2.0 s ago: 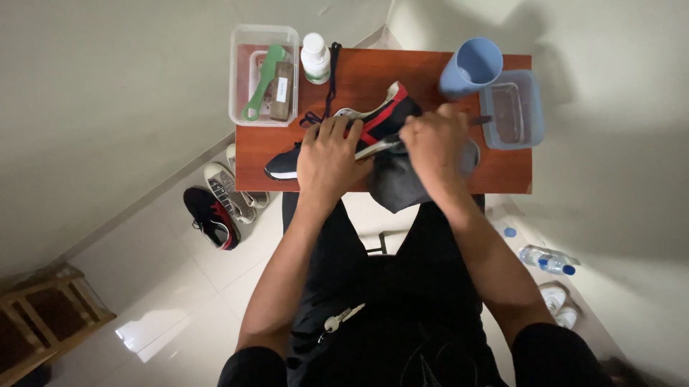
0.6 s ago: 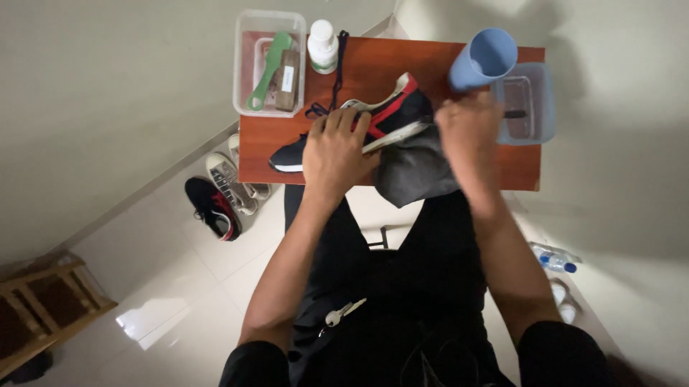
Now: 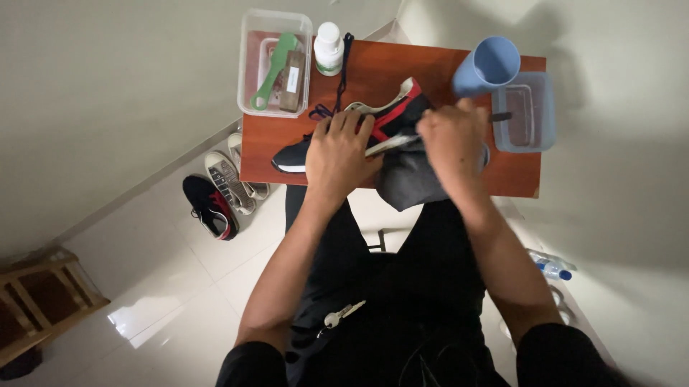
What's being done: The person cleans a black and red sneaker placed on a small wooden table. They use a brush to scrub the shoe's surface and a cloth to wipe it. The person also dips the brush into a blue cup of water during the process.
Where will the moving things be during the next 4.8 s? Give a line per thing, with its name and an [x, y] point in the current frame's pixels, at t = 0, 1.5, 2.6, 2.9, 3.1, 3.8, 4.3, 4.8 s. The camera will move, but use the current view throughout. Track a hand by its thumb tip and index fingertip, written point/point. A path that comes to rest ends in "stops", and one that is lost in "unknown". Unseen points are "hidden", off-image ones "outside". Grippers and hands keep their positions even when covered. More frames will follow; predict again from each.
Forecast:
black toothbrush: [456, 126] [462, 121] [448, 127] [474, 123] [461, 122] [445, 128] [462, 119] [480, 116]
right hand: [423, 114]/[431, 136] [437, 108]/[442, 129] [415, 115]/[427, 135] [443, 111]/[447, 132] [428, 113]/[436, 129] [413, 115]/[425, 136] [432, 106]/[440, 128] [458, 100]/[463, 126]

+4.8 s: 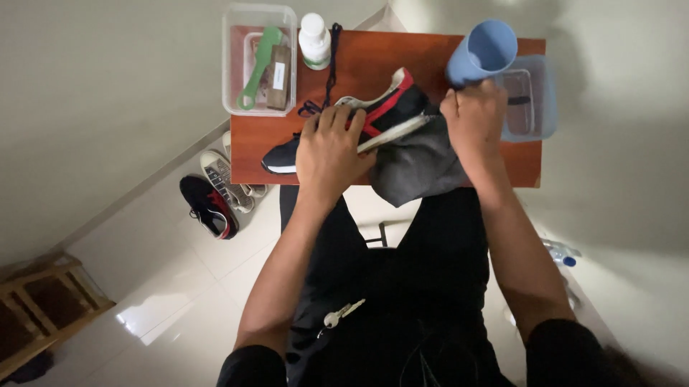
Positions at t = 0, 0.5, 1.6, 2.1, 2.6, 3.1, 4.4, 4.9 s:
black toothbrush: [475, 106] [468, 111] [475, 105] [460, 112] [439, 118] [461, 109] [463, 111] [475, 108]
right hand: [451, 91]/[458, 117] [431, 103]/[438, 126] [452, 90]/[459, 113] [431, 103]/[439, 125] [403, 110]/[417, 129] [425, 100]/[435, 122] [424, 96]/[434, 125] [441, 92]/[448, 117]

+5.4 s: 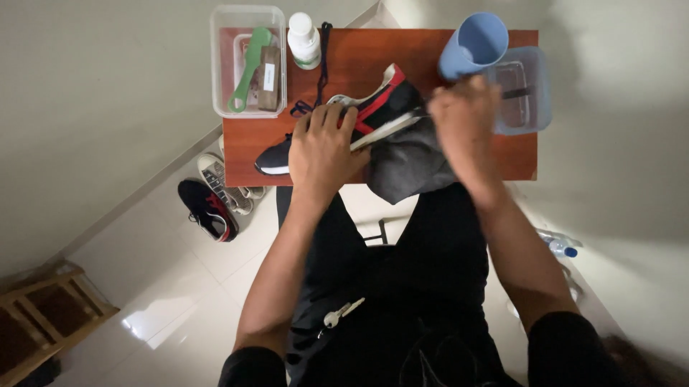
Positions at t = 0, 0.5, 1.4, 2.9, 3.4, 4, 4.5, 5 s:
black toothbrush: [472, 102] [469, 100] [475, 96] [464, 101] [457, 101] [471, 97] [463, 99] [441, 108]
right hand: [435, 92]/[442, 111] [437, 92]/[440, 113] [435, 84]/[448, 106] [425, 90]/[435, 112] [421, 90]/[430, 112] [440, 82]/[450, 105] [430, 90]/[440, 110] [401, 102]/[415, 122]

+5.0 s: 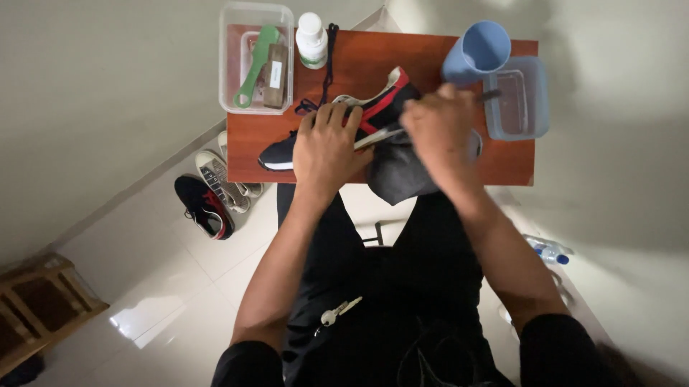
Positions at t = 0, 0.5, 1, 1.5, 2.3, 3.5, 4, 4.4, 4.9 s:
black toothbrush: [444, 112] [459, 107] [442, 113] [433, 114] [460, 108] [443, 116] [437, 114] [513, 113] [559, 56]
left hand: [370, 146]/[356, 111] [370, 146]/[356, 110] [369, 147]/[357, 110] [369, 147]/[357, 111] [369, 146]/[356, 110] [370, 142]/[356, 108] [371, 147]/[358, 111] [367, 145]/[361, 104] [434, 151]/[437, 120]
right hand: [405, 104]/[418, 124] [429, 95]/[436, 123] [402, 108]/[413, 127] [394, 110]/[410, 126] [426, 96]/[433, 118] [405, 106]/[416, 125] [399, 108]/[409, 124] [499, 91]/[506, 106] [525, 42]/[537, 48]

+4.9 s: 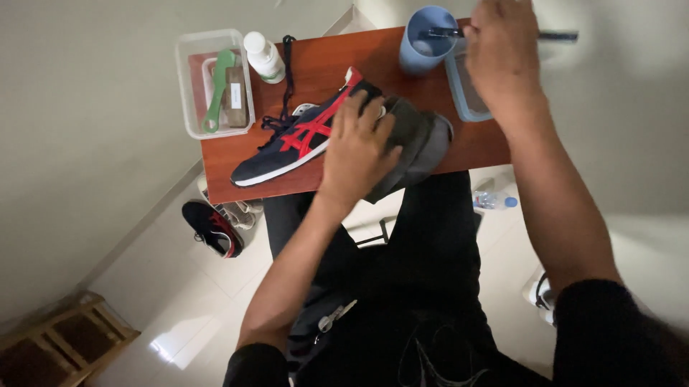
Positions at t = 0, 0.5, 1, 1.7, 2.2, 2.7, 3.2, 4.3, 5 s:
black toothbrush: [501, 34] [459, 18] [462, 23] stops
dark grey cloth: [407, 147] [407, 147] [409, 144] [436, 130] [404, 148] [410, 143] [406, 140] [413, 138] [416, 138]
left hand: [396, 147]/[390, 118] [362, 172]/[352, 162] [387, 179]/[381, 172] [382, 180]/[378, 164] [364, 169]/[367, 162] [378, 187]/[380, 178] [344, 178]/[346, 176] [356, 168]/[350, 155] [321, 154]/[304, 121]
right hand: [469, 25]/[480, 28] [428, 47]/[429, 50] [403, 167]/[384, 134] [474, 100]/[496, 96] [385, 163]/[376, 135] [418, 155]/[411, 145] [360, 154]/[365, 146] [372, 152]/[374, 144] [329, 144]/[330, 137]

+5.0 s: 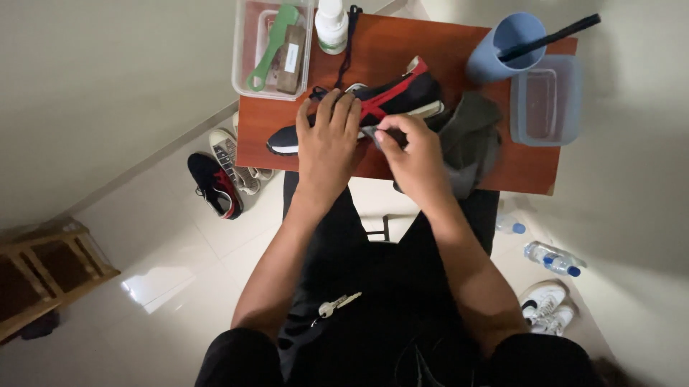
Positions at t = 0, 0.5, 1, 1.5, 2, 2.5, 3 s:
dark grey cloth: [461, 145] [453, 140] [443, 141] [437, 146] [441, 137] [447, 140] [439, 133]
left hand: [359, 140]/[355, 102] [356, 140]/[352, 102] [352, 135]/[352, 104] [352, 139]/[352, 101] [355, 140]/[354, 105] [356, 131]/[355, 104] [347, 124]/[353, 106]
right hand: [375, 132]/[379, 125] [410, 109]/[412, 109] [451, 90]/[451, 92] [464, 104]/[456, 102] [448, 109]/[451, 99] [401, 139]/[397, 131] [455, 104]/[452, 91]

